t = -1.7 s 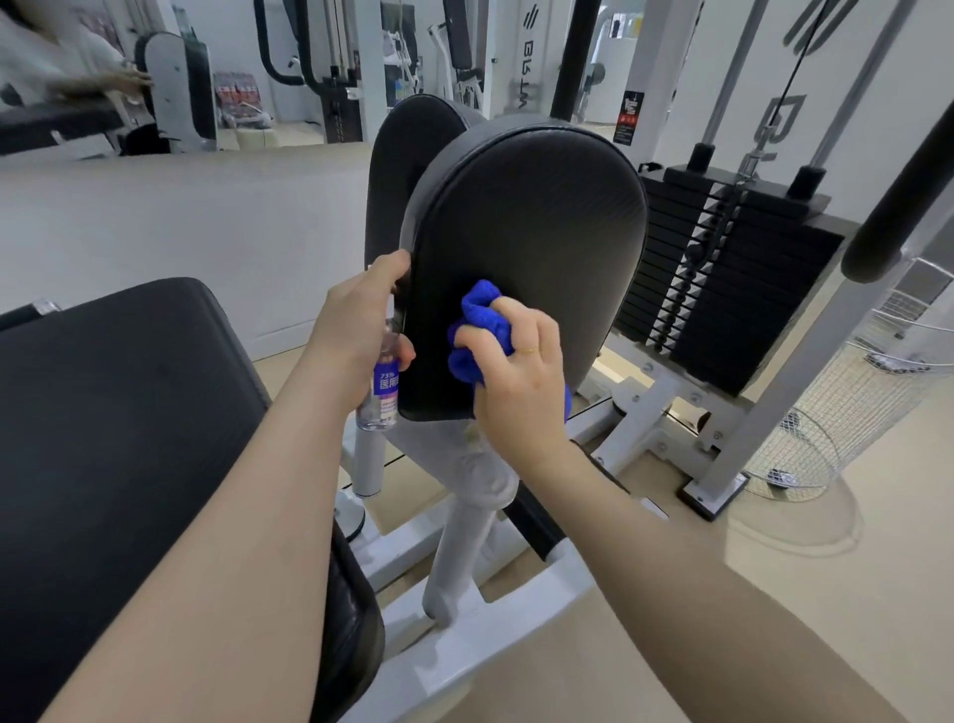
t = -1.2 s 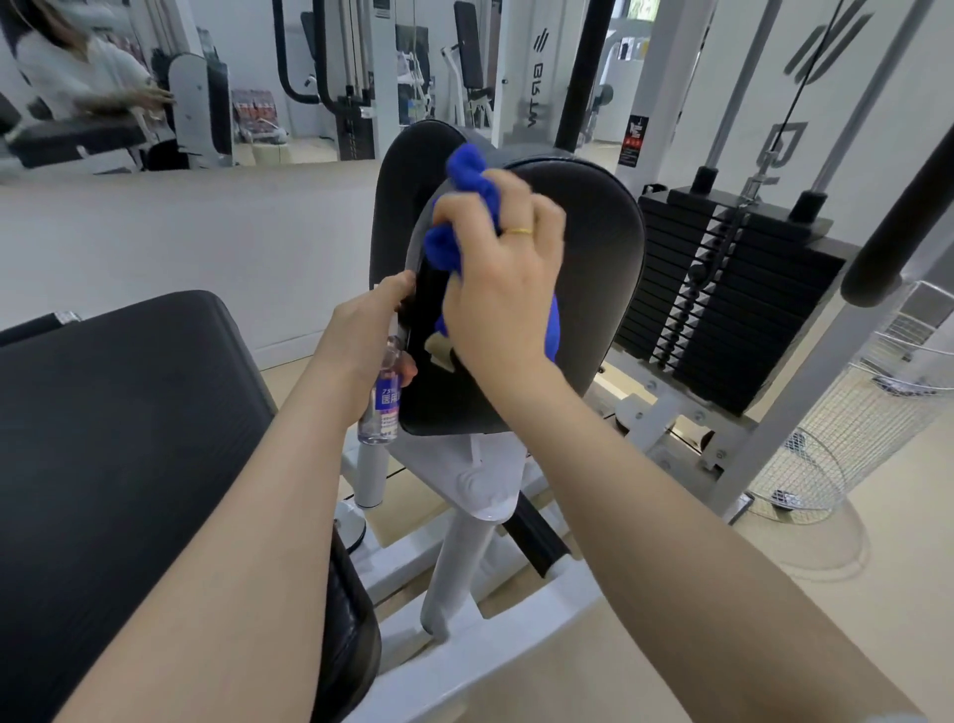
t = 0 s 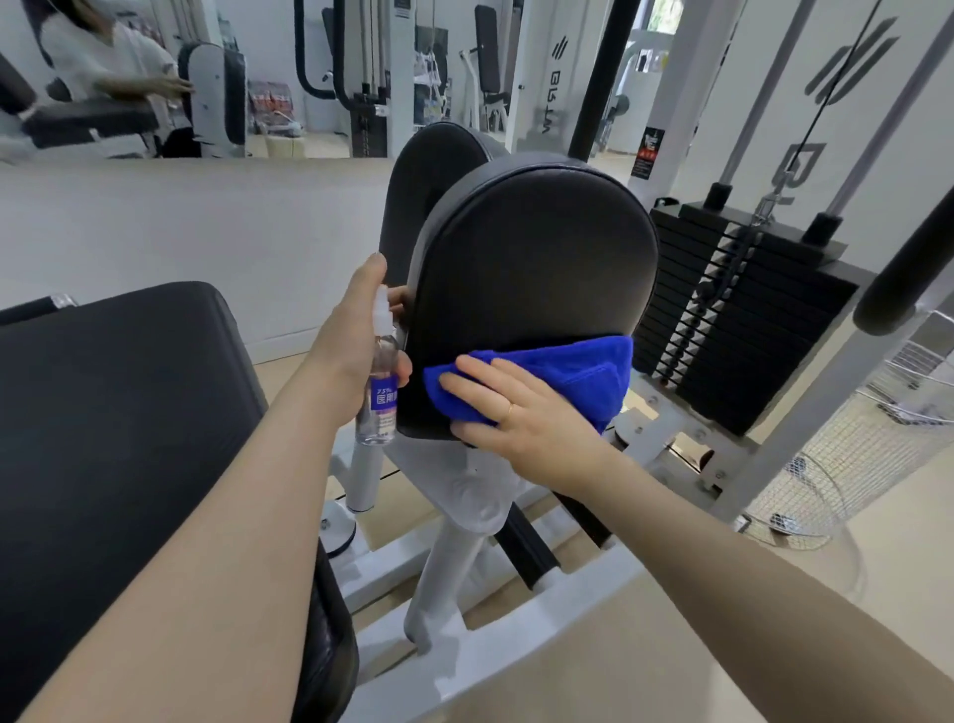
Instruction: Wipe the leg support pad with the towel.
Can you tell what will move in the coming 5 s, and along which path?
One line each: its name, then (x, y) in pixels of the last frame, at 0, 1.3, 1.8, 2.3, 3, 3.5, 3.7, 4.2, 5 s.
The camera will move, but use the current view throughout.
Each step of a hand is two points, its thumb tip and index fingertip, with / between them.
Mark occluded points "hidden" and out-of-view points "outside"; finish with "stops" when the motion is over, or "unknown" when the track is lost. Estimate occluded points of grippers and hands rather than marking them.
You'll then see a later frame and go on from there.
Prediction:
blue towel: (552, 377) (410, 330) (605, 205) (594, 198) (517, 207) (480, 254) (475, 250) (483, 265) (417, 273)
small clear spray bottle: (380, 388) (338, 396) (383, 350) (394, 254) (403, 224) (378, 222) (396, 236) (357, 221) (301, 200)
black oval leg pad: (529, 291) (512, 291) (508, 300) (583, 305) stops
black oval leg pad: (423, 182) (423, 182) (423, 182) (423, 182) (400, 180) (401, 195) (399, 191) (407, 198) (393, 197)
left hand: (383, 257)/(420, 296) (349, 264)/(407, 313) (409, 254)/(423, 290) (400, 167)/(430, 211) (415, 210)/(388, 208) (392, 201)/(369, 215) (406, 221)/(386, 217) (412, 262)/(382, 265) (335, 188)/(330, 187)
right hand: (489, 411)/(458, 412) (410, 347)/(395, 337) (597, 169)/(568, 168) (516, 144)/(533, 136) (477, 191)/(465, 155) (479, 201)/(500, 218) (477, 198)/(494, 210) (483, 205)/(510, 228) (434, 250)/(439, 275)

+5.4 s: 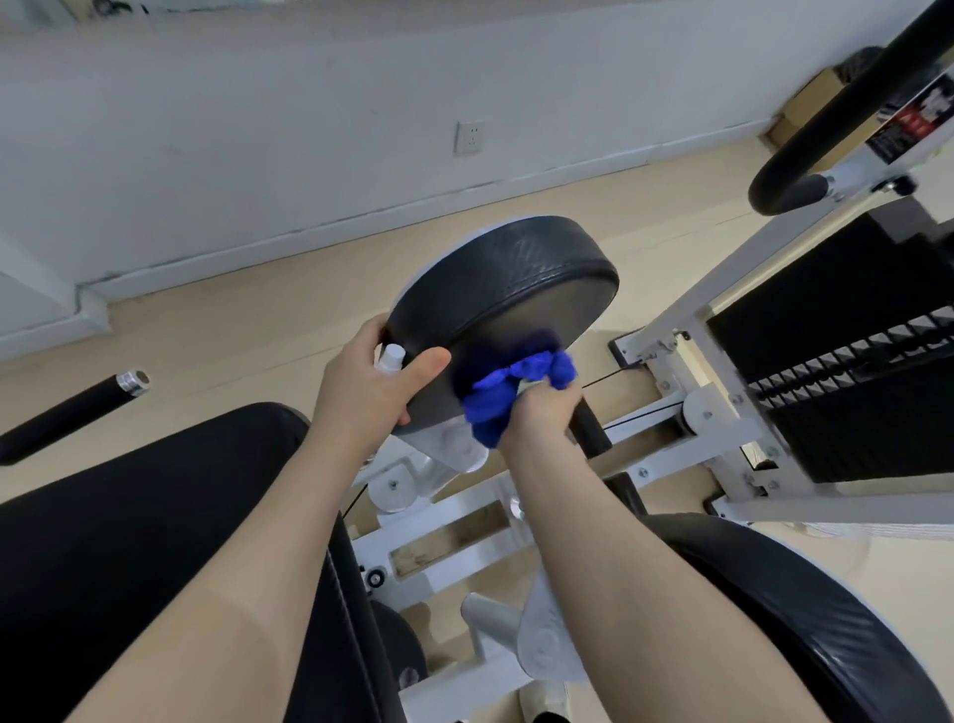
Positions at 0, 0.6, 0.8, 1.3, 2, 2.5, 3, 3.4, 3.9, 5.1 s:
blue towel: (510, 388) (513, 394) (554, 353) (598, 232) (477, 296) (556, 285) (544, 359) (573, 324) (509, 379) (426, 453)
small clear spray bottle: (388, 367) (384, 382) (381, 381) (384, 385) (386, 377) (377, 395) (381, 448) (383, 461) (376, 431) (369, 458)
black oval leg pad: (504, 310) (497, 311) (494, 315) (485, 312) (476, 308) (472, 315) (493, 307) (486, 311) (503, 303) (497, 310)
left hand: (431, 344)/(417, 325) (427, 356)/(410, 317) (421, 359)/(397, 313) (435, 367)/(409, 319) (427, 363)/(412, 324) (411, 360)/(402, 322) (398, 347)/(395, 320) (391, 368)/(394, 341) (384, 338)/(394, 322) (391, 353)/(392, 341)
right hand: (548, 366)/(543, 365) (548, 358)/(555, 340) (576, 345)/(584, 323) (595, 239)/(574, 209) (498, 317)/(457, 289) (550, 312)/(539, 255) (572, 345)/(579, 322) (584, 319)/(592, 304) (513, 370)/(538, 347) (439, 427)/(428, 423)

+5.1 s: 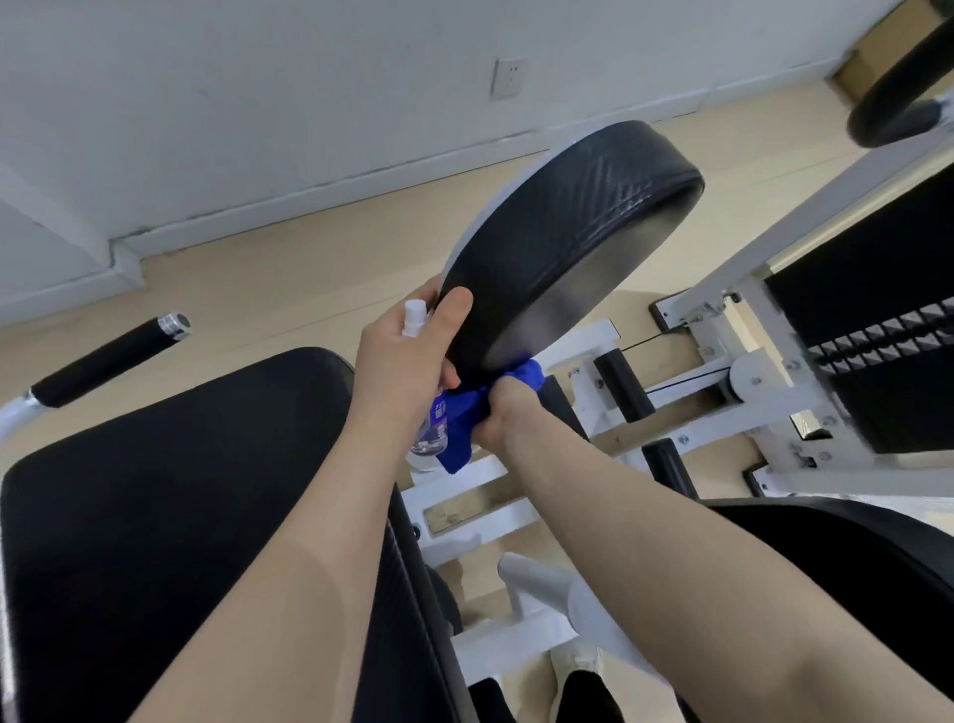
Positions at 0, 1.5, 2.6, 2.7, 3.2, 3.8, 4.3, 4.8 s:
blue towel: (477, 405) (700, 247) (667, 151) (704, 152) (616, 234) (592, 155) (607, 141) (656, 202)
small clear spray bottle: (429, 402) (456, 375) (495, 359) (460, 384) (386, 398) (413, 394) (415, 431) (498, 424)
black oval leg pad: (566, 246) (573, 251) (616, 299) (629, 306) (684, 396) (666, 321) (661, 329) (656, 335)
left hand: (455, 287)/(454, 276) (451, 260)/(474, 262) (488, 233)/(512, 254) (456, 248)/(466, 268) (373, 282)/(402, 303) (402, 274)/(428, 294) (414, 300)/(434, 318) (506, 285)/(520, 303)
right hand: (492, 378)/(479, 375) (724, 216)/(692, 194) (635, 143)/(603, 126) (589, 154)/(574, 151) (574, 298)/(579, 296) (524, 228)/(533, 226) (574, 240)/(583, 227) (625, 292)/(615, 280)

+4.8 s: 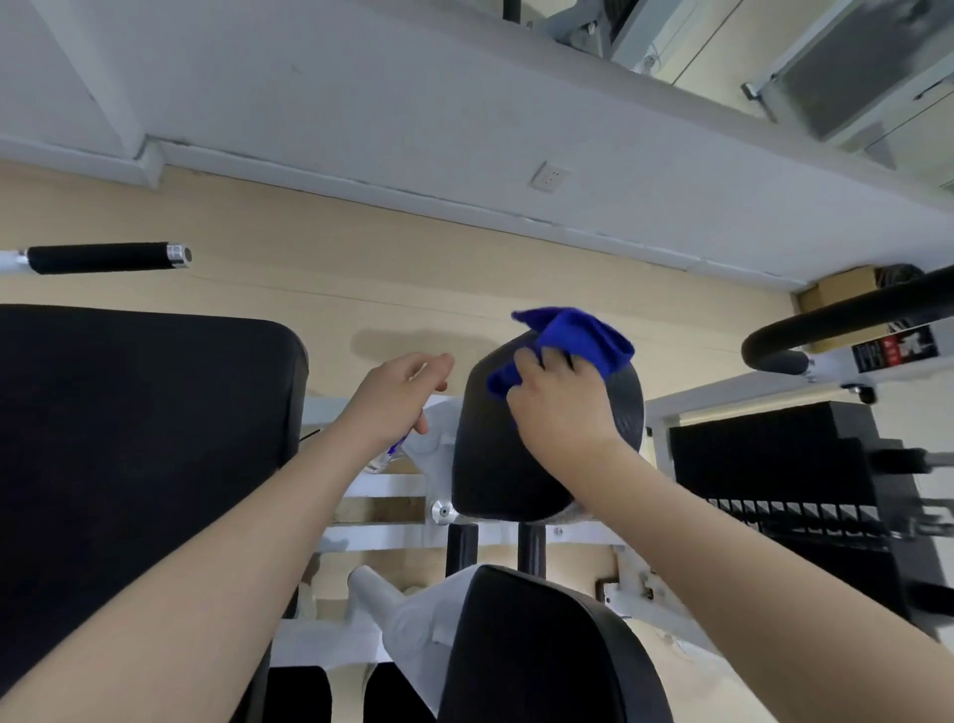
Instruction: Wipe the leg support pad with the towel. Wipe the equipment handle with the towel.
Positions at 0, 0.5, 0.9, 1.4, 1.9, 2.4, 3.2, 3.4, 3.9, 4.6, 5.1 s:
blue towel: (569, 343) (538, 366) (505, 402) (493, 450) (559, 438) (662, 662) outside outside outside hidden hidden
small clear spray bottle: (394, 446) (425, 455) (389, 486) (430, 498) (470, 525) outside outside outside outside hidden hidden
black oval leg pad: (540, 432) (539, 365) (528, 353) (543, 388) stops
left hand: (444, 351)/(451, 367) (475, 363)/(481, 369) (438, 390)/(440, 395) (473, 395)/(474, 433) (478, 426)/(500, 454) (720, 634)/outside outside outside unknown
right hand: (524, 393)/(524, 381) (546, 433)/(530, 422) (528, 435)/(513, 436) (513, 494)/(506, 490) (546, 502)/(508, 479) (698, 700)/(652, 637) outside outside outside unknown

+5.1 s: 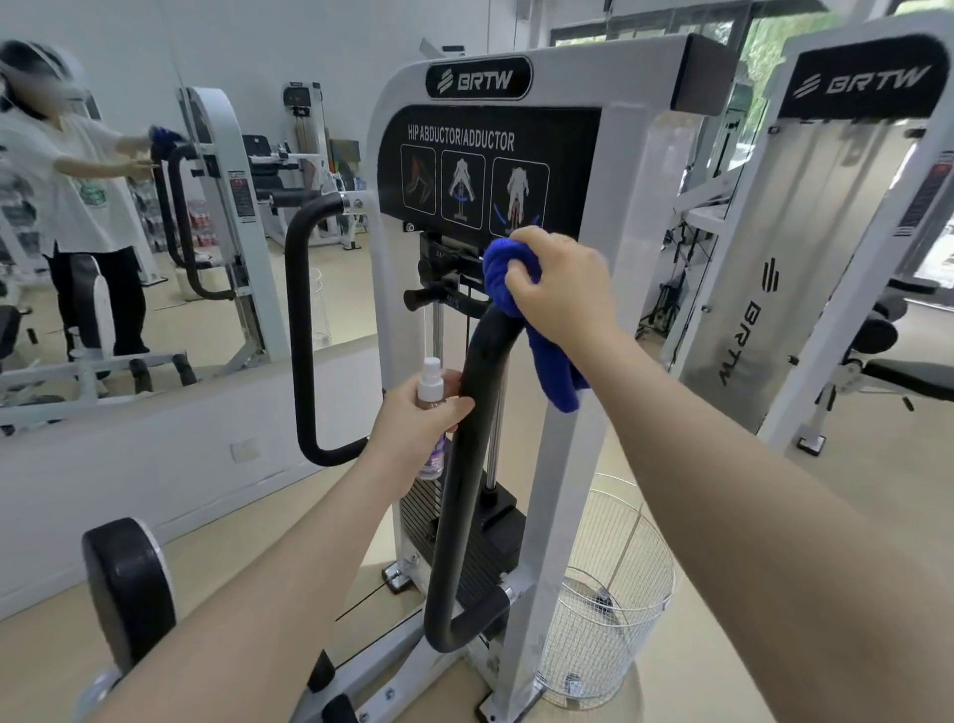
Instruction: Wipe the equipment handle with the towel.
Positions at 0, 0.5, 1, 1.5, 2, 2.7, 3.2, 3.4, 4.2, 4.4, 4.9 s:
blue towel: (529, 306) (514, 329) (520, 330) (574, 539) (511, 407) (504, 390) (488, 388) (481, 387) (521, 315) (514, 324) (509, 360)
small clear spray bottle: (432, 425) (429, 430) (416, 435) (424, 423) (445, 377) (430, 368) (394, 416) (400, 394) (413, 397) (417, 407) (398, 385)
left hand: (469, 397)/(464, 377) (469, 408)/(465, 378) (454, 416)/(463, 386) (456, 399)/(464, 373) (477, 354)/(480, 329) (463, 344)/(462, 362) (422, 384)/(428, 375) (425, 364)/(433, 356) (445, 366)/(448, 365) (444, 378)/(455, 364) (422, 356)/(433, 347)
right hand: (512, 253)/(509, 235) (498, 265)/(502, 245) (510, 273)/(515, 257) (591, 433)/(600, 470) (545, 306)/(551, 337) (458, 314)/(480, 331) (454, 323)/(483, 312) (465, 339)/(474, 330) (552, 249)/(555, 242) (541, 273)/(536, 250) (497, 261)/(509, 253)

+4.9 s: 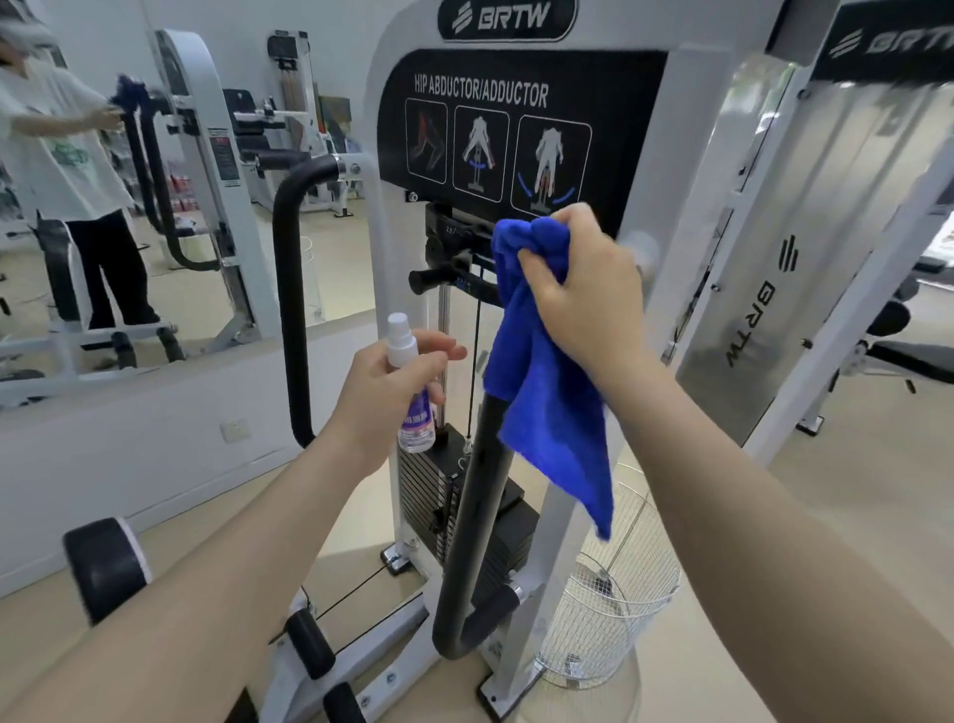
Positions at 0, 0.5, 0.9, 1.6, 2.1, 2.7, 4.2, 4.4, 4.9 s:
blue towel: (544, 365) (511, 388) (437, 472) (529, 417) (528, 463) (525, 469) (470, 564) (486, 516) (481, 505)
small clear spray bottle: (411, 392) (352, 400) (377, 409) (455, 384) (441, 402) (412, 504) (422, 549) (424, 553) (407, 540)
left hand: (439, 357)/(453, 347) (386, 369)/(397, 362) (417, 381)/(427, 376) (492, 354)/(493, 361) (486, 377)/(493, 362) (424, 450)/(418, 518) (429, 486)/(454, 507) (435, 483)/(465, 508) (407, 470)/(453, 507)
right hand: (535, 245)/(548, 235) (505, 322)/(478, 321) (436, 462)/(429, 449) (541, 369)/(519, 371) (557, 364)/(541, 360) (535, 437)/(524, 423) (493, 527)/(494, 521) (504, 466)/(513, 467) (500, 464)/(503, 465)

